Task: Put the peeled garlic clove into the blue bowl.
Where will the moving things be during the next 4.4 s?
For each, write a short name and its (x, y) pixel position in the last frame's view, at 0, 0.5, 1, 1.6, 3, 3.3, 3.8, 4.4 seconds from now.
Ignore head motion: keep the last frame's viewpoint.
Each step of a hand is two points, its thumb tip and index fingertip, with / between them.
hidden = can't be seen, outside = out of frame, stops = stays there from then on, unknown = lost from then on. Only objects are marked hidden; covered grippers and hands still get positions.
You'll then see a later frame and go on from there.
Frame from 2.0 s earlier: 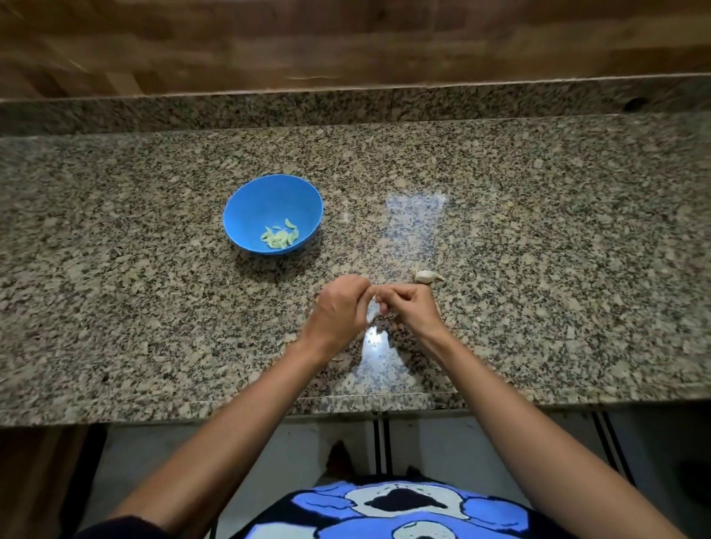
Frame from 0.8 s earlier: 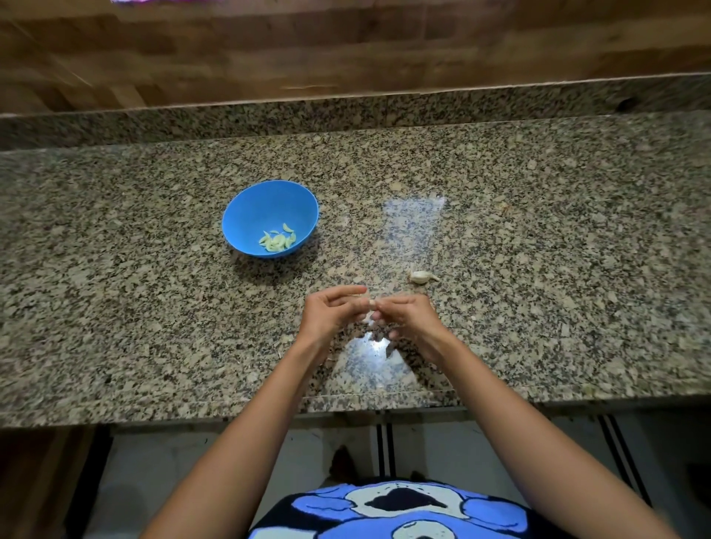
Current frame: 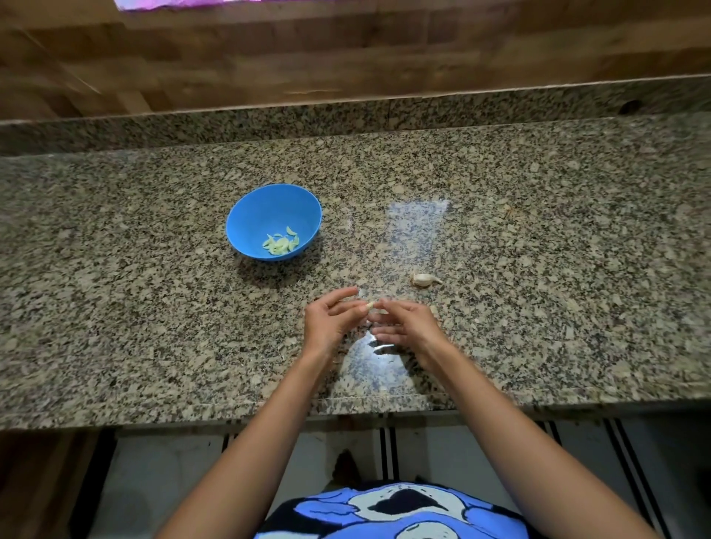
small garlic clove: (371, 304) (370, 311) (368, 309) (365, 304) (310, 305) (310, 305) hidden hidden
bits of garlic skin: hidden hidden hidden hidden (417, 319) (409, 337) (237, 439) outside
left hand: (367, 311)/(357, 289) (364, 313)/(358, 296) (363, 313)/(361, 298) (360, 310)/(355, 297) (396, 298)/(388, 271) (347, 363)/(357, 337) (178, 470)/(172, 462) outside
right hand: (378, 305)/(371, 307) (376, 312)/(369, 315) (373, 321)/(361, 318) (367, 312)/(364, 304) (416, 318)/(414, 316) (409, 333)/(408, 333) (232, 440)/(234, 440) outside

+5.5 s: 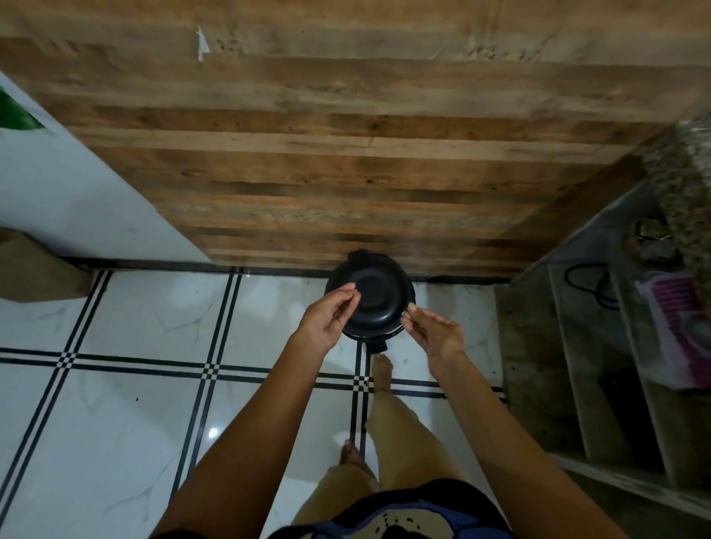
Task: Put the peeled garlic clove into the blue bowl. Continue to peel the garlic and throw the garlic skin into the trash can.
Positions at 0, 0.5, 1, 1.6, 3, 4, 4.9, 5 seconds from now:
left hand: (353, 291)/(355, 287) (354, 298)/(357, 292) (354, 301)/(351, 301) (401, 296)/(408, 291) unknown

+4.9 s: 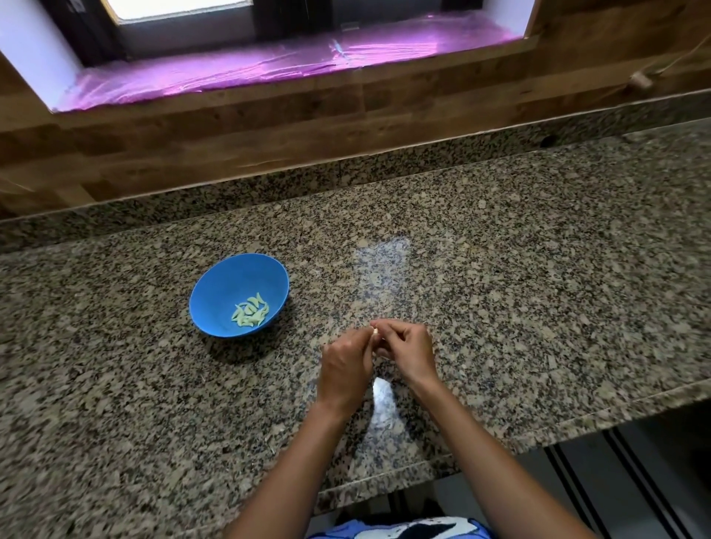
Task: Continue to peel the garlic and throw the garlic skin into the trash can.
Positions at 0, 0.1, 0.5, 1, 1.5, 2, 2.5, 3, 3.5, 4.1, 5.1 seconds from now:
garlic bulb piece with stem: (375, 335) (373, 336) (375, 348) (406, 346) (436, 345) stops
small garlic clove: hidden hidden hidden (350, 354) (361, 350) (372, 345) (362, 342) (352, 339) (352, 346) (350, 347) (361, 365)
left hand: (372, 340)/(376, 333) (370, 342)/(373, 336) (371, 343)/(373, 339) (355, 357)/(351, 349) (346, 350)/(347, 351) (368, 351)/(369, 344) (347, 351)/(352, 352) (347, 337)/(350, 330) (350, 342)/(355, 357) (343, 347)/(349, 345) (353, 366)/(349, 353)
right hand: (377, 327)/(370, 322) (374, 327)/(369, 321) (376, 336)/(370, 337) (416, 337)/(423, 320) (349, 379)/(357, 336) (372, 346)/(371, 343) (377, 349)/(380, 348) (353, 341)/(348, 348) (359, 335)/(353, 343) (356, 344)/(353, 358) (367, 365)/(357, 375)

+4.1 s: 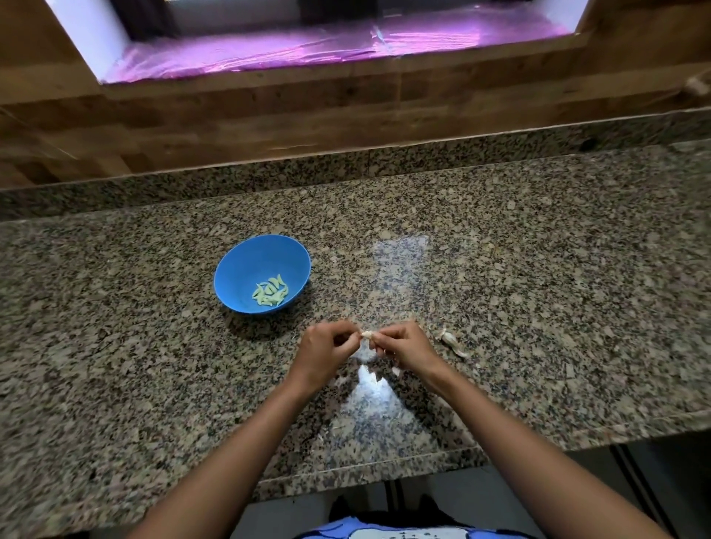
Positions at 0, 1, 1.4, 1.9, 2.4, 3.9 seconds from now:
small garlic clove: (367, 335) (376, 353) (330, 350) (320, 356) (320, 356) hidden
bits of garlic skin: hidden hidden (396, 354) (433, 361) (407, 374) outside
left hand: (359, 334)/(365, 333) (368, 354)/(364, 341) (323, 352)/(323, 340) (395, 365)/(369, 329) (342, 415)/(356, 404) unknown
right hand: (372, 333)/(369, 345) (381, 354)/(371, 363) (396, 354)/(393, 357) (432, 367)/(427, 371) (406, 374)/(401, 374) outside

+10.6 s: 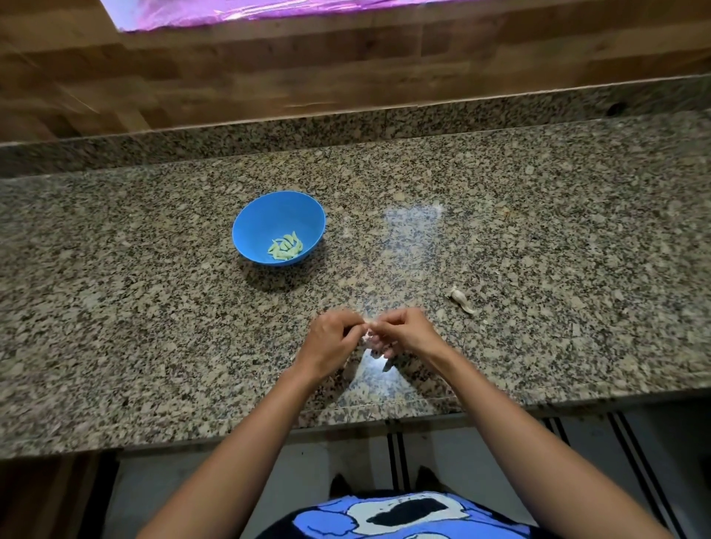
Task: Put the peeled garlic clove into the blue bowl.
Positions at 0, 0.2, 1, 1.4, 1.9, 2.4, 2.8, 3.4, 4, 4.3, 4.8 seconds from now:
small garlic clove: (368, 326) (364, 321) (368, 328) (365, 326) (348, 314) (324, 315) (306, 315) (306, 315) (306, 315) hidden hidden
bits of garlic skin: hidden hidden hidden hidden (369, 316) (407, 307) (432, 313) (393, 321) (329, 343) (202, 423) outside
left hand: (364, 322)/(361, 335) (359, 317)/(359, 335) (366, 328)/(367, 327) (366, 326)/(366, 322) (344, 311)/(348, 323) (303, 321)/(307, 306) (391, 322)/(376, 288) (293, 395)/(312, 373) (262, 379)/(265, 377) (130, 478)/(118, 479) outside
right hand: (369, 323)/(365, 330) (367, 320)/(363, 321) (370, 326)/(366, 324) (368, 325)/(363, 322) (371, 318)/(365, 321) (409, 314)/(403, 307) (438, 322)/(436, 308) (399, 323)/(395, 312) (330, 343)/(322, 338) (201, 424)/(193, 440) outside

